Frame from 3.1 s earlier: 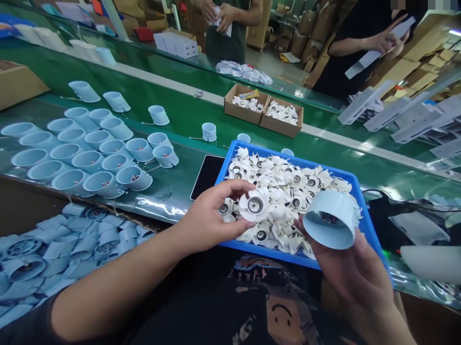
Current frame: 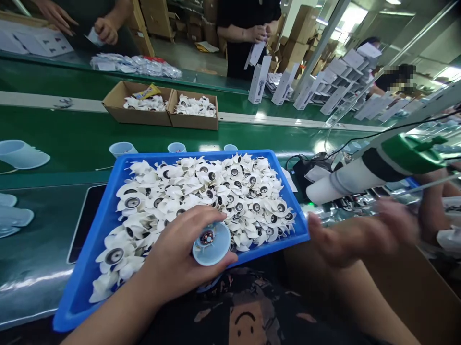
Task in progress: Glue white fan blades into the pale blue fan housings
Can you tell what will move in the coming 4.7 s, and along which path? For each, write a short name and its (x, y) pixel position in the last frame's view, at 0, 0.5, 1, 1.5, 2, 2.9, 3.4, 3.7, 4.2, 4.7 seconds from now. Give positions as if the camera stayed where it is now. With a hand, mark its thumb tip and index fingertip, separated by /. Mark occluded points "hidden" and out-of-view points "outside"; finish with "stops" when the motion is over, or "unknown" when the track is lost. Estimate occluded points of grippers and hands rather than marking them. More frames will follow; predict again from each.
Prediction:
white glue bottle with green cap: (371, 171) (371, 171) (371, 171) (371, 171) (371, 171) (357, 82) (353, 90) (362, 146) (370, 182) (370, 182)
pale blue fan housing: (212, 243) (206, 242) (228, 243) (234, 232) (243, 189) (252, 140) stops
pale blue fan housing: (230, 149) (230, 149) (230, 149) (230, 149) (230, 149) (253, 220) (254, 221) (171, 196) (200, 208) (210, 206)
white fan blade: hidden (275, 207) (264, 210) (238, 231) hidden hidden hidden hidden hidden hidden
left hand: (231, 249)/(226, 220) (226, 248)/(217, 218) (233, 257)/(236, 221) (235, 245)/(243, 206) (237, 148)/(234, 138) (271, 230)/(268, 208) (261, 230)/(264, 201) (196, 203)/(191, 176) (215, 216)/(212, 184) (214, 220)/(218, 184)
right hand: (307, 205)/(347, 196) (268, 208)/(261, 202) (274, 213)/(257, 206) (260, 236)/(253, 221) (330, 223)/(357, 207) (366, 73)/(315, 97) (368, 79)/(336, 94) (349, 149)/(362, 133) (253, 212)/(245, 208) (258, 211)/(255, 206)

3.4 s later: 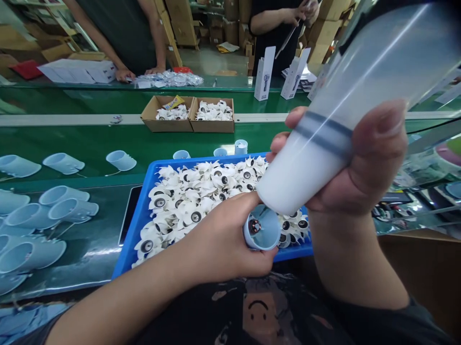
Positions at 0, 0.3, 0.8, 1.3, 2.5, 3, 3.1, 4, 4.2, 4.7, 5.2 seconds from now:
white glue bottle with green cap: (346, 110) (395, 152) (406, 196) (406, 196) (406, 196) (406, 196) (401, 191) (340, 124) (328, 131) (330, 142) (368, 159)
pale blue fan housing: (262, 228) (187, 197) (208, 210) (216, 209) (226, 226) (222, 144) (223, 145) (232, 146) stops
pale blue fan housing: (220, 152) (220, 152) (220, 152) (220, 152) (220, 152) (220, 152) (220, 152) (250, 248) (250, 248) (249, 254) (179, 204)
left hand: (266, 240)/(269, 211) (206, 208)/(204, 182) (222, 222)/(221, 190) (221, 225)/(226, 191) (232, 239)/(237, 208) (234, 147)/(231, 137) (242, 149)/(238, 143) (268, 272)/(261, 227) (269, 266)/(263, 235) (261, 283)/(263, 222) (199, 210)/(190, 183)
right hand: (374, 89)/(341, 104) (376, 155)/(397, 134) (265, 216)/(257, 211) (270, 215)/(268, 210) (235, 224)/(229, 218) (343, 216)/outside unknown

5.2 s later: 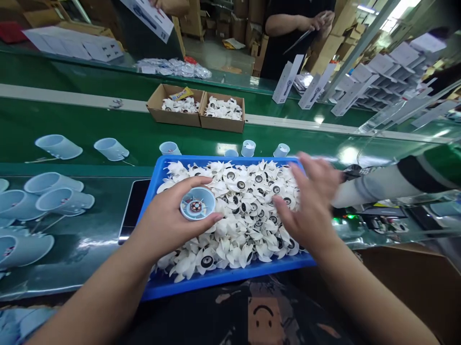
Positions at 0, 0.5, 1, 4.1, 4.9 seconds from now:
pale blue fan housing: (197, 204) (193, 204) (205, 204) (273, 151) (273, 151)
pale blue fan housing: (230, 153) (230, 153) (230, 153) (181, 209) (187, 217)
left hand: (220, 213)/(208, 183) (213, 212)/(203, 186) (213, 220)/(206, 179) (204, 221)/(198, 187) (212, 230)/(209, 188)
right hand: (275, 195)/(283, 166) (242, 197)/(232, 193) (250, 193)/(240, 185) unknown

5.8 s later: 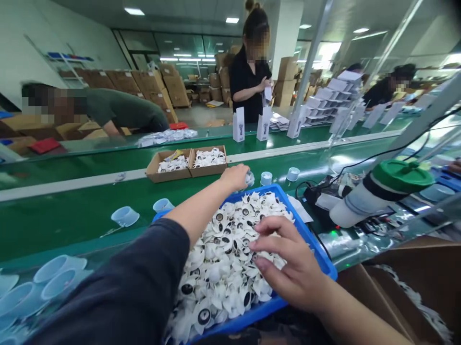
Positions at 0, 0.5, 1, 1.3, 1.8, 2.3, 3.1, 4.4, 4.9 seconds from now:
white glue bottle with green cap: (375, 194) (340, 177) (304, 160) (283, 177) (287, 182) (377, 205) (377, 205) (377, 205) (372, 213)
pale blue fan housing: (249, 178) (231, 193) stops
pale blue fan housing: (195, 190) (199, 186) (217, 270) (242, 294) (245, 300) (182, 271) (183, 272) (225, 195) (225, 195)
pale blue fan housing: (163, 205) (163, 205) (163, 205) (163, 205) (163, 205) (163, 205) (163, 205) hidden (179, 230)
left hand: (249, 186)/(248, 173) (201, 194)/(195, 185) (214, 291)/(228, 241) (272, 309)/(258, 269) (272, 322)/(262, 259) (205, 276)/(195, 247) (206, 279)/(200, 246) (217, 191)/(213, 187) (184, 239)/(183, 210)

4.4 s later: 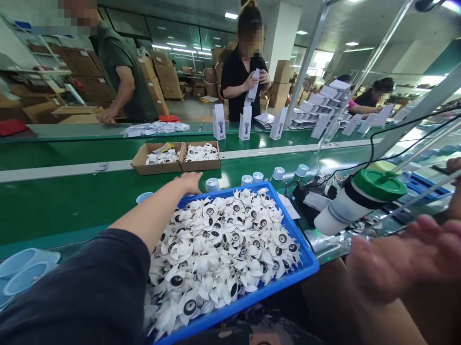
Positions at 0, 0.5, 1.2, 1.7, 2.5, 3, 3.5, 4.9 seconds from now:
white glue bottle with green cap: (357, 201) (351, 208) (283, 192) (321, 202) (355, 211) stops
pale blue fan housing: hidden (169, 222) (238, 290) (236, 278) (165, 264) (171, 263) (165, 265) (251, 240)
left hand: (208, 187)/(204, 182) (173, 231)/(172, 202) (263, 299)/(250, 270) (260, 300)/(253, 249) (199, 265)/(191, 241) (203, 264)/(193, 242) (189, 274)/(185, 237) (244, 253)/(246, 228)
right hand: (340, 232)/(436, 235) (378, 185)/(331, 181) (289, 155)/(255, 172) unknown

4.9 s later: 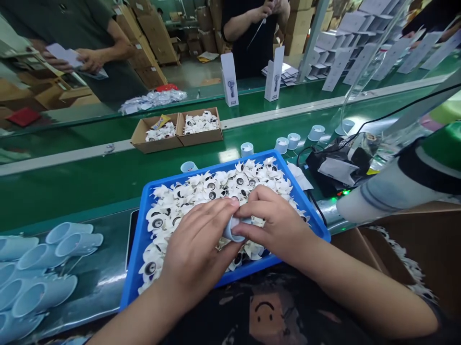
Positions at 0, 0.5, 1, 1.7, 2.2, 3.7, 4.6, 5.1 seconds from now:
white glue bottle with green cap: (400, 182) (400, 182) (400, 182) hidden hidden (365, 154) (288, 156) (292, 148)
pale blue fan housing: (236, 226) (226, 211) (236, 213) hidden outside hidden (257, 264) (257, 262)
white fan blade: hidden (226, 212) (232, 212) (162, 241) (109, 263) stops
left hand: (240, 231)/(240, 206) (234, 225)/(231, 194) (241, 228)/(245, 195) unknown
right hand: (234, 226)/(232, 217) (228, 240)/(231, 211) (235, 240)/(238, 207) (243, 253)/(237, 231) (210, 281)/(201, 262) (368, 171)/(370, 140) unknown

